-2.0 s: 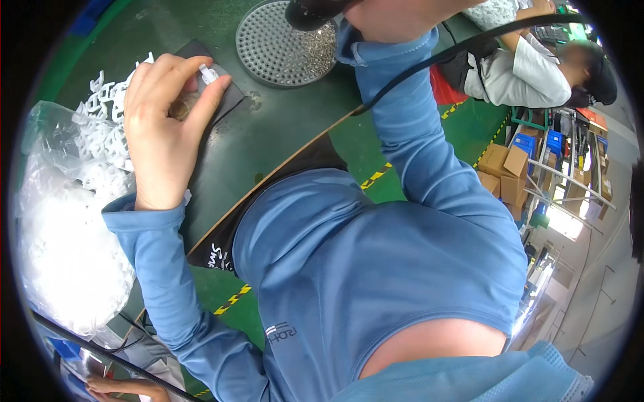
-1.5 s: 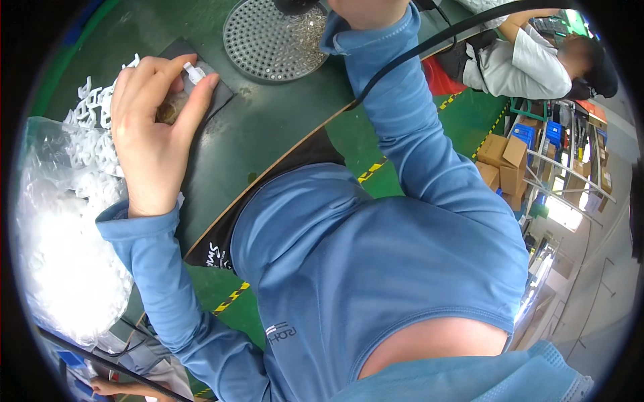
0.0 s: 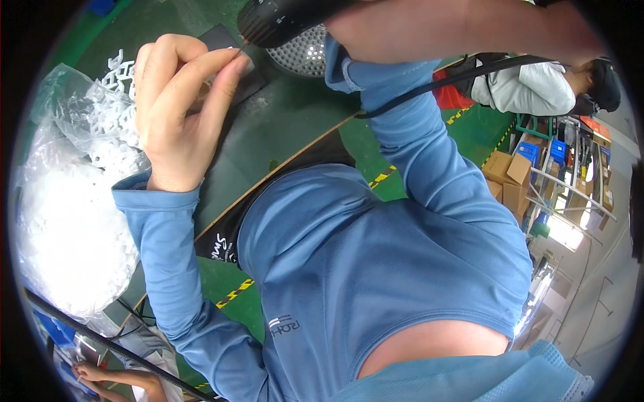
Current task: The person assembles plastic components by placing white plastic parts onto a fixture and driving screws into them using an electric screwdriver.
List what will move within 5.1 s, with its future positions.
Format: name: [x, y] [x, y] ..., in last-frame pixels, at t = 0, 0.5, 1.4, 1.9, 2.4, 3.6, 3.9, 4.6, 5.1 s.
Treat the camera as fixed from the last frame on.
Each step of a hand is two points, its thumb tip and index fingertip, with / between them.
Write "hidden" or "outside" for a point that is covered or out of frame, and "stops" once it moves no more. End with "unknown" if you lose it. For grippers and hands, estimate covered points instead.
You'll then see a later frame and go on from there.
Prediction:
black electric screwdriver: [287, 18] [250, 31] [213, 68] [198, 70] [296, 2] outside outside outside outside
small white plastic cap: hidden hidden hidden hidden hidden hidden hidden outside [240, 65]
left hand: [237, 66]/[231, 52] [245, 66]/[218, 36] [242, 69]/[222, 54] [248, 54]/[242, 27] [249, 64]/[222, 56] unknown

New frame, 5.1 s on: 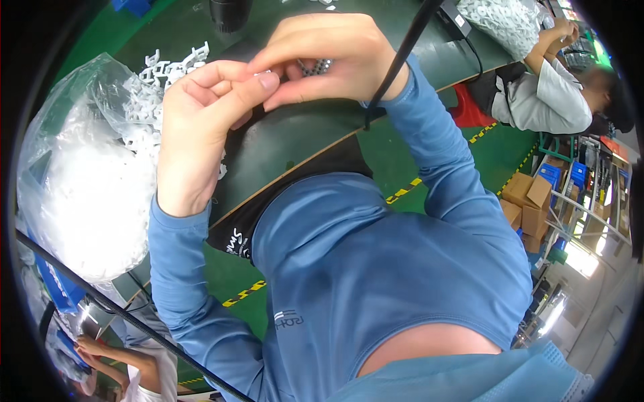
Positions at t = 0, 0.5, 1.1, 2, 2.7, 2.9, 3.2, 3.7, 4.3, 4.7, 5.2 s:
black electric screwdriver: [230, 12] [230, 12] hidden hidden hidden hidden hidden [268, 14] [343, 59] [339, 61] [293, 35]
white plastic clip: hidden hidden [201, 52] [258, 71] [262, 61] [264, 65] [261, 61] [259, 66] stops
left hand: [267, 78]/[268, 75] [175, 44]/[172, 42] [193, 45]/[184, 41] [249, 71]/[249, 21] [193, 49]/[200, 35] [199, 48]/[206, 37] [257, 72]/[240, 52] [262, 76]/[249, 61] [259, 76]/[248, 61] [262, 79]/[249, 59] [266, 78]/[256, 58]
right hand: [272, 99]/[248, 70] [265, 83]/[256, 65] [261, 73]/[263, 62] [262, 96]/[241, 57] [271, 69]/[260, 46] [273, 75]/[260, 52] [304, 35]/outside unknown

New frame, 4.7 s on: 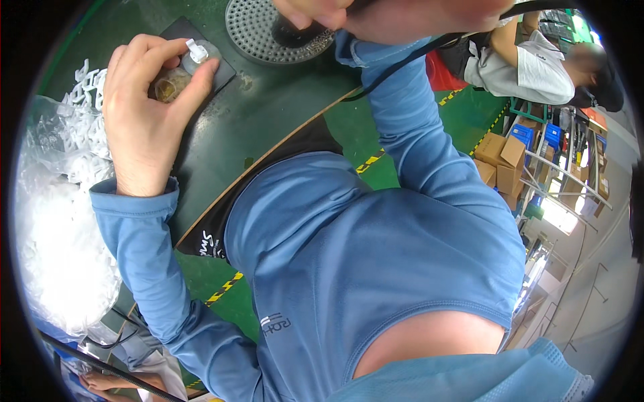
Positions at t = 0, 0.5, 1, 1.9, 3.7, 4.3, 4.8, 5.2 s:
black electric screwdriver: [299, 30] [237, 4] [215, 15] [208, 24] [305, 14] outside [172, 58] [196, 37]
white plastic clip: [197, 51] [201, 51] [202, 49] [205, 49] hidden [206, 44] [210, 45] [203, 50]

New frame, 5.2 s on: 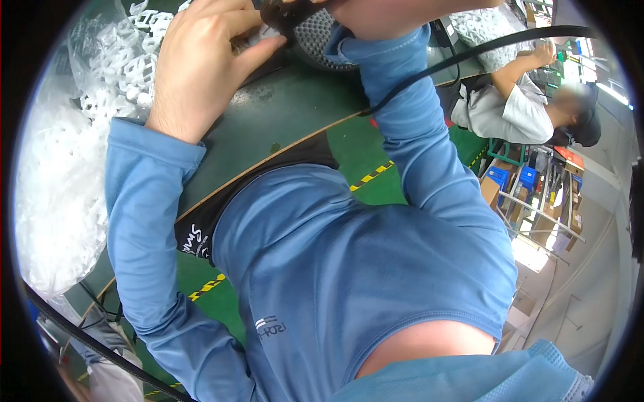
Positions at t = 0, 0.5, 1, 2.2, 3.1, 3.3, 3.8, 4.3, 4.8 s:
black electric screwdriver: [292, 13] [284, 19] outside outside outside outside outside stops
white plastic clip: [267, 32] hidden hidden outside hidden hidden hidden hidden hidden
left hand: [266, 42]/[265, 22] [272, 41]/[245, 32] [272, 43]/[262, 27] outside outside outside outside [264, 17]/outside [136, 1]/[122, 6]

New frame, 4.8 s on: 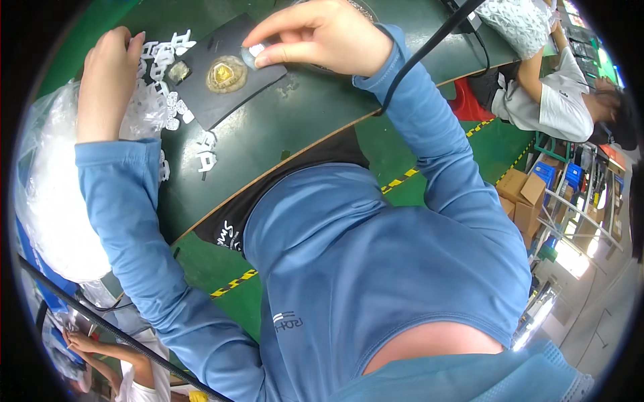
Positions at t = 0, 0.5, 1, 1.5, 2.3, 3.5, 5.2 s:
black electric screwdriver: outside outside outside hidden hidden [300, 0] [272, 24]
white plastic clip: hidden [144, 21] [248, 46] [250, 29] [260, 47] [250, 49] [252, 50]
left hand: [137, 35]/[126, 41] [136, 25]/[130, 11] [222, 41]/outside [243, 54]/[232, 31] [159, 32]/[181, 19] [259, 61]/[247, 40] [257, 61]/[244, 42]
right hand: [263, 54]/[257, 35] [251, 48]/[257, 44] [256, 70]/[234, 40] [250, 44]/[234, 17] [266, 62]/[258, 32] unknown

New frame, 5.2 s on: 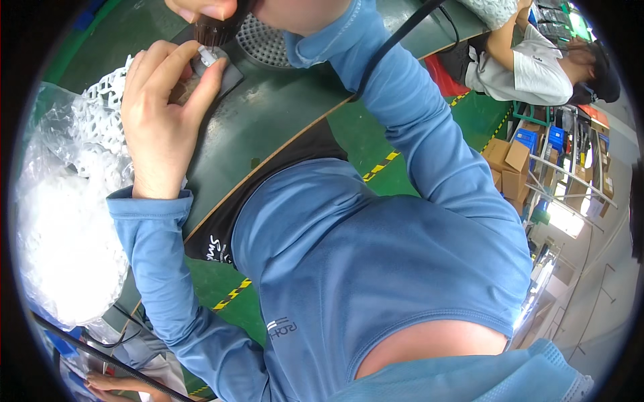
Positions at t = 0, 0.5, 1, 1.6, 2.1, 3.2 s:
black electric screwdriver: [220, 25] [212, 35] [234, 16] hidden hidden outside
left hand: [215, 66]/[199, 49] [215, 64]/[195, 51] [219, 63]/[199, 47] [130, 176]/[136, 43] [124, 85]/[128, 107] [141, 100]/[134, 20]

